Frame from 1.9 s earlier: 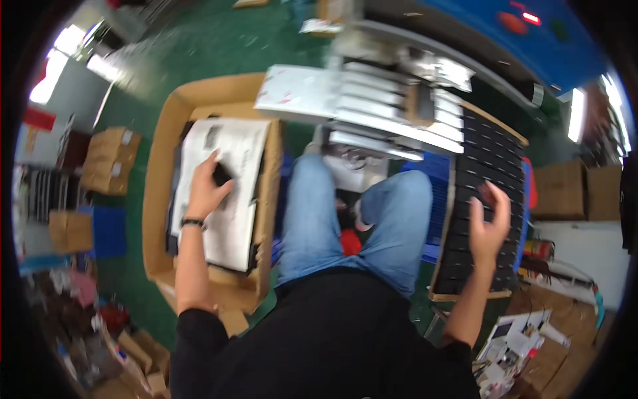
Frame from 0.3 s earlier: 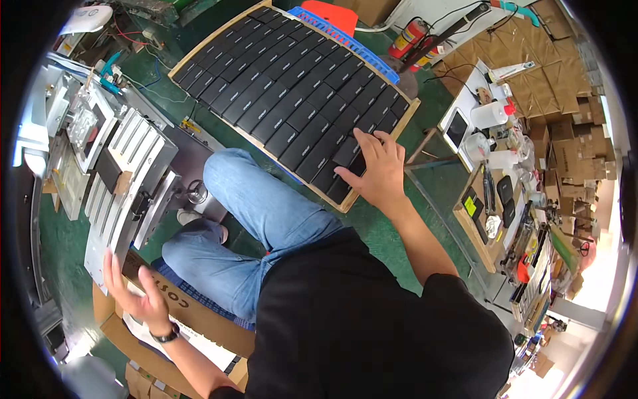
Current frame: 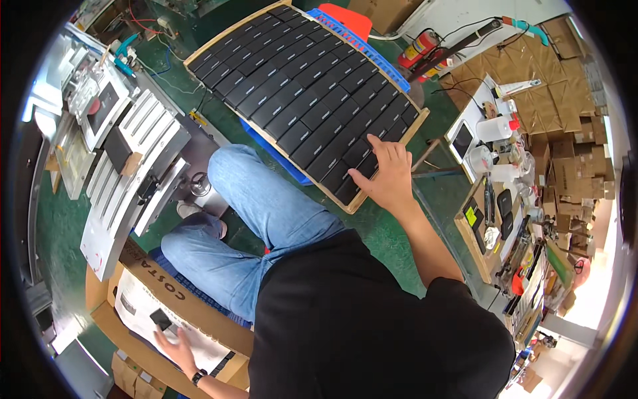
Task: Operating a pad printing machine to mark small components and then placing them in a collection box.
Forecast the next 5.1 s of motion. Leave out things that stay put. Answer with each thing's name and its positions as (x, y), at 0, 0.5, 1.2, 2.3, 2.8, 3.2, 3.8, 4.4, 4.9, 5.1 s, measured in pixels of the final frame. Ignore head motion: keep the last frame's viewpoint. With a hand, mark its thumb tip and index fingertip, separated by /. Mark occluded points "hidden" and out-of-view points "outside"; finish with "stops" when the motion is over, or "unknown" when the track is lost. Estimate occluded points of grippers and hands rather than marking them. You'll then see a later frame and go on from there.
small black rectangular component: (117, 149) (117, 149) (117, 149) (124, 133) (381, 137) (341, 183) hidden hidden hidden hidden
small black rectangular component: hidden hidden (177, 347) (109, 197) (124, 153) stops
small black rectangular component: (161, 319) (161, 319) (161, 319) (161, 319) (161, 319) (161, 319) (161, 319) (161, 319) (152, 323) (130, 317)
left hand: (175, 330)/(157, 326) (181, 321)/(170, 323) (186, 346)/(163, 345) (129, 197)/(100, 173) (139, 169)/(122, 133) (150, 226)/(129, 192) (184, 324)/(161, 320) (188, 339)/(160, 332) (167, 334)/(143, 323) (149, 326)/(124, 312)
right hand: (355, 171)/(369, 136) (339, 157)/(338, 124) (260, 129)/(238, 99) (157, 153)/(130, 104) (360, 149)/(379, 112) (335, 198)/(348, 160) (312, 177)/(308, 139) (180, 150)/(159, 120) (177, 130)/(159, 97) (160, 143)/(137, 101)

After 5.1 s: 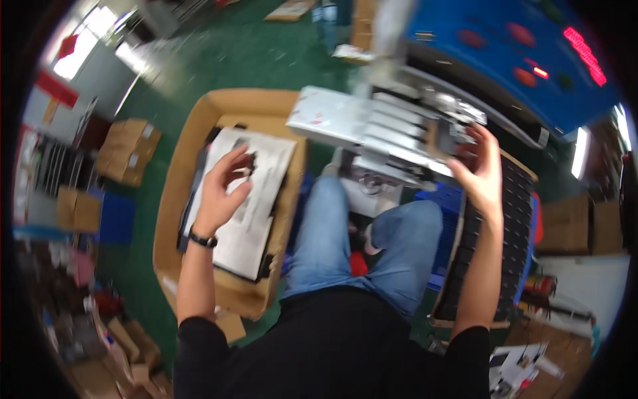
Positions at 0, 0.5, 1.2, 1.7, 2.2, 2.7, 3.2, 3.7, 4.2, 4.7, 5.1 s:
small black rectangular component: (446, 137) (477, 167) (451, 317) hidden hidden hidden hidden hidden hidden hidden hidden
small black rectangular component: (249, 163) (431, 137) (443, 136) stops
newspaper sheets: (244, 199) (244, 199) (244, 199) (244, 199) (244, 199) (244, 199) (236, 193) (221, 198) (208, 190) (164, 291) (197, 296)
left hand: (251, 189)/(250, 153) (408, 146)/(430, 117) (420, 155)/(440, 127) (260, 181)/(258, 154) (177, 238)/(169, 230) (239, 228)/(219, 199) (249, 221)/(243, 204) (237, 228)/(231, 211) (208, 230)/(206, 224) (175, 309)/(174, 304) (203, 319)/(204, 315)
right hand: (452, 165)/(467, 127) (460, 190)/(484, 151) (435, 319)/(468, 315) (433, 307)/(467, 297) (460, 256)/(481, 235) (442, 184)/(461, 162) (443, 185)/(458, 166) (445, 184)/(457, 166) (449, 183)/(458, 167) (460, 171)/(470, 157) (465, 169)/(475, 155)

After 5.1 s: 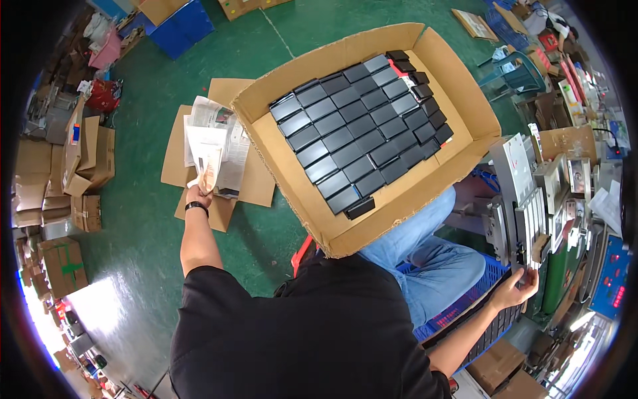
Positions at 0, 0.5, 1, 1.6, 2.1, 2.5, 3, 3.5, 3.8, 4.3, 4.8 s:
small black rectangular component: (545, 249) (545, 249) (545, 249) (545, 249) (506, 328) (449, 374) (439, 365) stops
newspaper sheets: (206, 155) (244, 158) hidden hidden hidden hidden hidden hidden hidden hidden hidden
small black rectangular component: hidden hidden (431, 149) (487, 137) (542, 245) stops
small black rectangular component: hidden hidden hidden hidden hidden hidden hidden hidden (433, 122) (447, 128) (535, 195)
left hand: (193, 180)/(196, 177) (240, 96)/(241, 86) (417, 160)/(421, 146) (467, 137)/(475, 123) (536, 233)/(542, 226) (530, 236)/(545, 233) (495, 228)/(516, 221) (431, 107)/(430, 98) (420, 129)/(427, 114) (430, 130)/(450, 115) (514, 196)/(536, 181)
right hand: (523, 272)/(535, 270) (518, 273)/(533, 271) (511, 273)/(528, 270) (530, 263)/(546, 252) (485, 327)/(507, 329) (434, 367)/(445, 378) (423, 356)/(436, 369) (433, 357)/(447, 363) (460, 341)/(478, 342) (483, 327)/(502, 323) (528, 254)/(546, 244)

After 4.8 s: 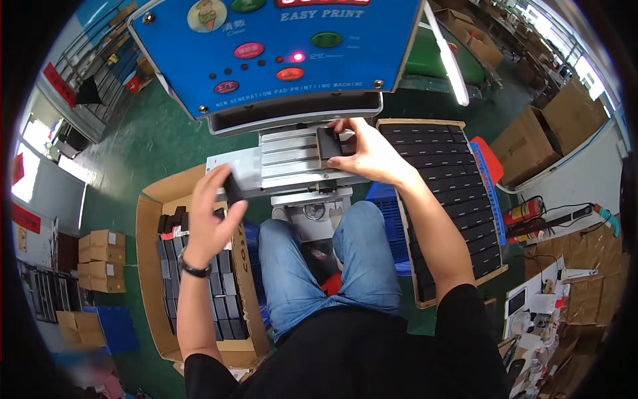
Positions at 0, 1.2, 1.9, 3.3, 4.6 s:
small black rectangular component: (329, 144) (470, 278) hidden (473, 277) (473, 277)
small black rectangular component: (232, 187) (322, 145) (322, 145) (489, 272) hidden
small black rectangular component: hidden hidden (223, 220) (329, 144) (329, 144)
left hand: (242, 204)/(232, 169) (199, 216)/(193, 200) (223, 227)/(223, 207) (298, 215)/(306, 179) (215, 222)/(205, 203)
right hand: (338, 165)/(338, 128) (463, 281)/(480, 269) (457, 248)/(468, 226) (480, 278)/(497, 270) (442, 223)/(449, 197)

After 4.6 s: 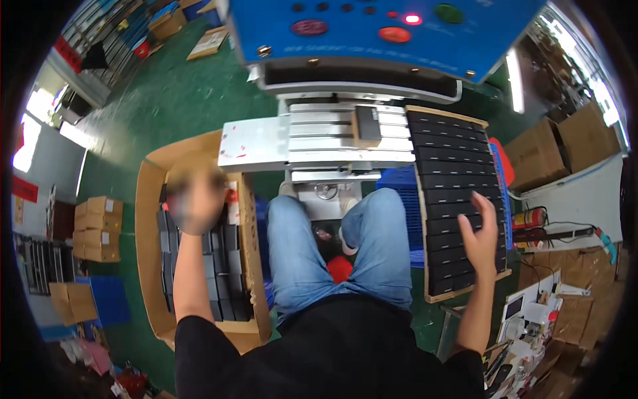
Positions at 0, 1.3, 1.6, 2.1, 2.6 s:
small black rectangular component: (368, 123) (504, 265) stops
left hand: (223, 193)/(214, 171) (345, 199)/(352, 151) (345, 249)/(354, 219) (361, 281)/(376, 262) (361, 294)/(376, 281)
right hand: (463, 220)/(473, 194) (497, 267)/(512, 261) (496, 266)/(509, 258) (498, 272)/(511, 269) (467, 284)/(459, 275)

